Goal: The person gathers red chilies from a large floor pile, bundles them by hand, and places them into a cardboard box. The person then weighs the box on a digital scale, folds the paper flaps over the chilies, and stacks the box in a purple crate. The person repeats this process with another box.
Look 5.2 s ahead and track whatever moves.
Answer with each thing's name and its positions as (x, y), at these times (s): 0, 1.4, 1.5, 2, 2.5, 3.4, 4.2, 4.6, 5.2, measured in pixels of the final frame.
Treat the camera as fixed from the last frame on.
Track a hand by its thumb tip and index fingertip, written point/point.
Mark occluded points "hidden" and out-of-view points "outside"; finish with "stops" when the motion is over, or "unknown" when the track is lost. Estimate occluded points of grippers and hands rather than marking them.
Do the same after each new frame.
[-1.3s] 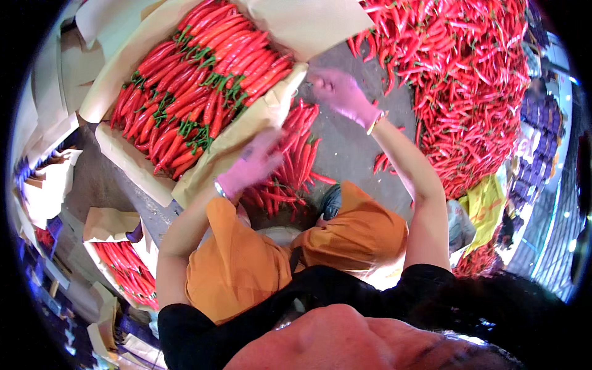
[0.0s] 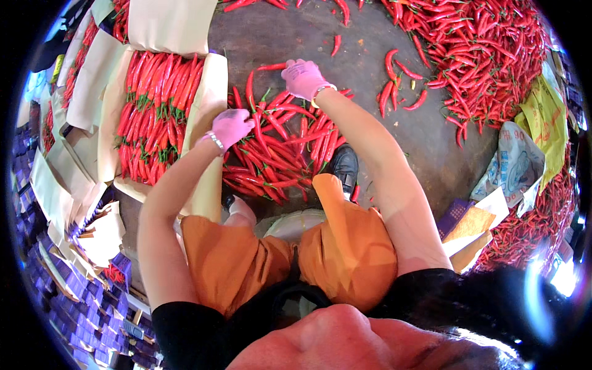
bunch of red chilies: hidden hidden hidden hidden hidden hidden (298, 56) (280, 79) (311, 134)
left hand: (257, 122)/(244, 122) (243, 118)/(237, 89) (235, 122)/(230, 106) (250, 158)/(241, 147) (236, 120)/(228, 109) (223, 119)/(213, 109) (237, 127)/(231, 120) (255, 103)/(252, 102) (263, 111)/(258, 101)
right hand: (288, 82)/(290, 76) (310, 129)/(307, 124) (311, 123)/(307, 114) (274, 119)/(270, 111) (276, 152)/(268, 149) (283, 85)/(274, 80) (309, 63)/(299, 58) (296, 72)/(290, 70) (317, 122)/(314, 119)

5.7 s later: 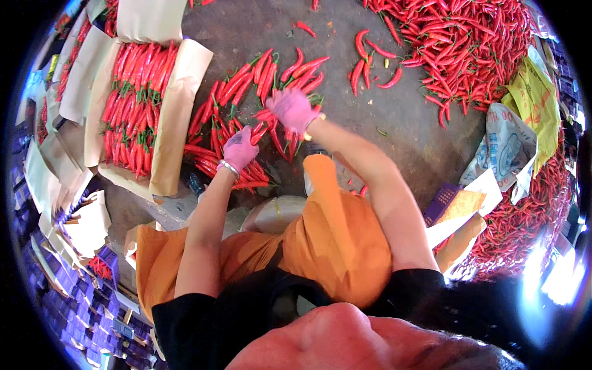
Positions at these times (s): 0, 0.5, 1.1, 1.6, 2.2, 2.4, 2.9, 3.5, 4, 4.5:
bunch of red chilies: (270, 116) (349, 102) (319, 128) (326, 112) (302, 135) (301, 137) (299, 142) (319, 101) (328, 80) (321, 59)
left hand: (256, 146)/(250, 130) (288, 118)/(277, 106) (274, 113)/(263, 95) (302, 121)/(294, 111) (302, 139)/(304, 128) (309, 135)/(306, 126) (311, 143)/(302, 133) (320, 99)/(304, 82) (327, 72)/(310, 56) (322, 59)/(311, 40)
right hand: (284, 105)/(281, 100) (353, 115)/(354, 99) (333, 121)/(327, 115) (339, 115)/(335, 108) (312, 138)/(296, 125) (307, 137)/(295, 127) (308, 142)/(299, 134) (319, 110)/(314, 93) (330, 82)/(321, 69) (328, 67)/(317, 49)

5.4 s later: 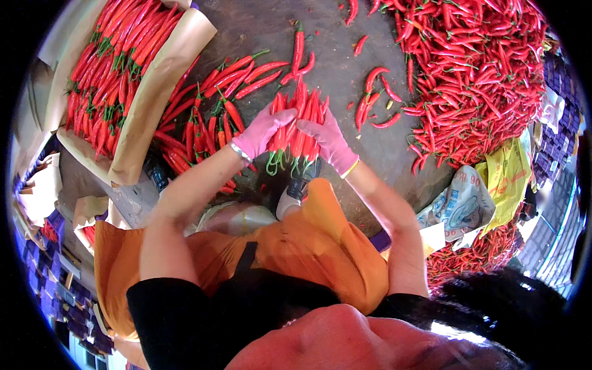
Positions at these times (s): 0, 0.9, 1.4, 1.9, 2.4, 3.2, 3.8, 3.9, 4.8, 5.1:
bunch of red chilies: (298, 122) (271, 189) (188, 85) (106, 126) (90, 128) (108, 114) (106, 113) (105, 113) (84, 131) (93, 126)
left hand: (293, 115)/(296, 105) (265, 193)/(281, 180) (174, 104)/(190, 86) (94, 141)/(103, 126) (113, 155)/(115, 150) (80, 80)/(81, 80) (83, 126)/(82, 129) (82, 127)/(80, 129) (86, 160)/(77, 148) (83, 167)/(78, 158)
right hand: (299, 125)/(302, 105) (272, 170)/(263, 171) (155, 109)/(153, 76) (97, 132)/(93, 125) (69, 106)/(61, 101) (85, 96)/(85, 86) (88, 75)/(92, 70) (90, 74)/(94, 68) (83, 117)/(70, 101) (94, 113)/(83, 99)

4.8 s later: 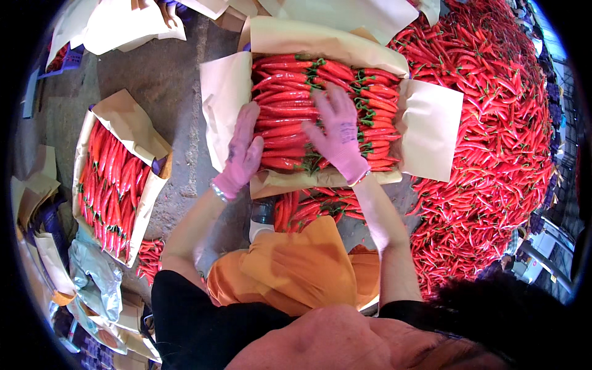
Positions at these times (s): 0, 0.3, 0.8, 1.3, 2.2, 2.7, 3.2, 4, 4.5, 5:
bunch of red chilies: hidden hidden hidden hidden hidden hidden hidden hidden (324, 169) (318, 194)
left hand: (258, 138)/(255, 108) (242, 134)/(236, 110) (204, 236)/(206, 233) (191, 280)/(191, 281) (266, 209)/(260, 201) (288, 175)/(291, 160) (290, 170)/(301, 168) (322, 199)/(314, 189) (328, 176)/(319, 172) (314, 202)/(313, 187)
right hand: (309, 120)/(320, 90) (302, 121)/(312, 98) (309, 265)/(308, 259) (273, 289)/(281, 269) (263, 261)/(256, 246) (295, 242)/(292, 234) (327, 169)/(339, 160) (345, 234)/(346, 228) (322, 215)/(323, 217) (346, 235)/(349, 230)

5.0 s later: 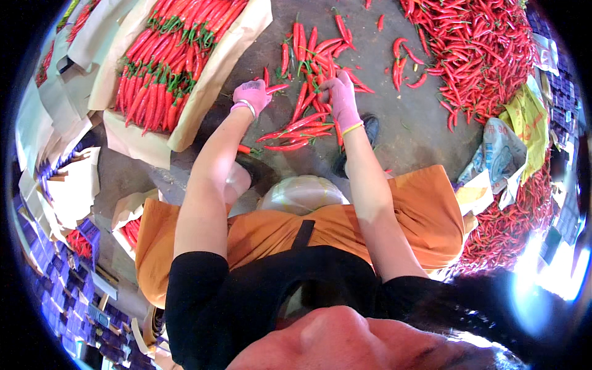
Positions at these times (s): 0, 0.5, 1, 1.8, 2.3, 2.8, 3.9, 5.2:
bunch of red chilies: (269, 86) (228, 125) (245, 128) (261, 131) (238, 84) (302, 135) (303, 130) (303, 125)
left hand: (273, 95)/(259, 88) (223, 140)/(224, 127) (233, 136)/(237, 124) (253, 126)/(261, 119) (246, 93)/(243, 84) (294, 132)/(295, 129) (303, 128)/(304, 123) (301, 128)/(297, 112)
right hand: (325, 82)/(326, 76) (311, 117)/(316, 111) (288, 132)/(293, 121) (309, 154)/(312, 138) (293, 152)/(297, 135) (331, 124)/(339, 114) (303, 136)/(302, 125) (296, 130)/(293, 123)

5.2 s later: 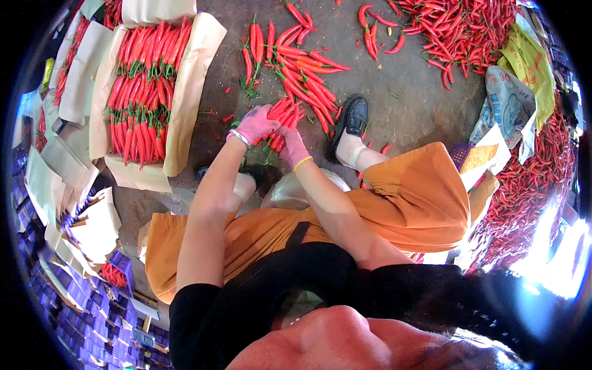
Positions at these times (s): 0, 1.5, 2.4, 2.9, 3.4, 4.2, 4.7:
bunch of red chilies: (282, 121) (294, 107) (309, 118) (326, 101) (304, 108) (271, 85) (291, 160)
left hand: (279, 125)/(273, 110) (296, 104)/(285, 79) (310, 120)/(303, 104) (338, 102)/(327, 77) (302, 106)/(292, 91) (266, 86)/(269, 73) (281, 143)/(298, 153)
right hand: (277, 128)/(274, 121) (294, 111)/(287, 101) (311, 127)/(307, 116) (335, 102)/(326, 94) (310, 107)/(312, 95) (273, 88)/(271, 68) (292, 146)/(285, 158)

